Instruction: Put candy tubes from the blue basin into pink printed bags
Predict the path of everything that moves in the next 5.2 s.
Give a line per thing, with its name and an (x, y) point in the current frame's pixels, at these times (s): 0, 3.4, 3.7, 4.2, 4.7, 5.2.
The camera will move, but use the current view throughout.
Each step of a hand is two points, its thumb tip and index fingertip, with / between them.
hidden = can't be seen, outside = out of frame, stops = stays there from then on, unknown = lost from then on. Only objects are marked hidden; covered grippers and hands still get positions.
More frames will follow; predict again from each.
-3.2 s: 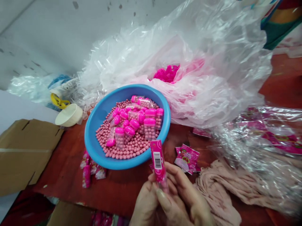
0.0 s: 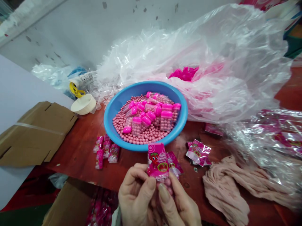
clear candy tube with pink cap: (163, 186) (173, 185) (176, 180) (168, 176) (161, 175) (183, 173)
pink printed bag: (158, 162) (195, 175) (199, 169) (177, 158) (176, 163) (181, 148)
left hand: (154, 174)/(149, 180) (174, 180)/(176, 176) (177, 179)/(181, 186) (169, 168)/(167, 165) (166, 170)/(166, 171) (167, 165)/(168, 163)

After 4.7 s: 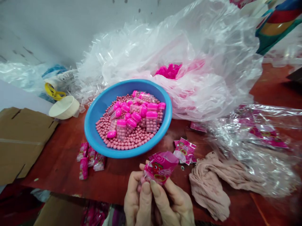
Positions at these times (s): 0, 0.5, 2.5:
clear candy tube with pink cap: (145, 182) (167, 178) (157, 179)
pink printed bag: (161, 167) (165, 151) (150, 158)
left hand: (148, 178)/(150, 178) (149, 172)/(151, 170) (145, 172)/(149, 172)
right hand: (152, 185)/(150, 168) (166, 163)/(159, 166) (153, 181)/(146, 182)

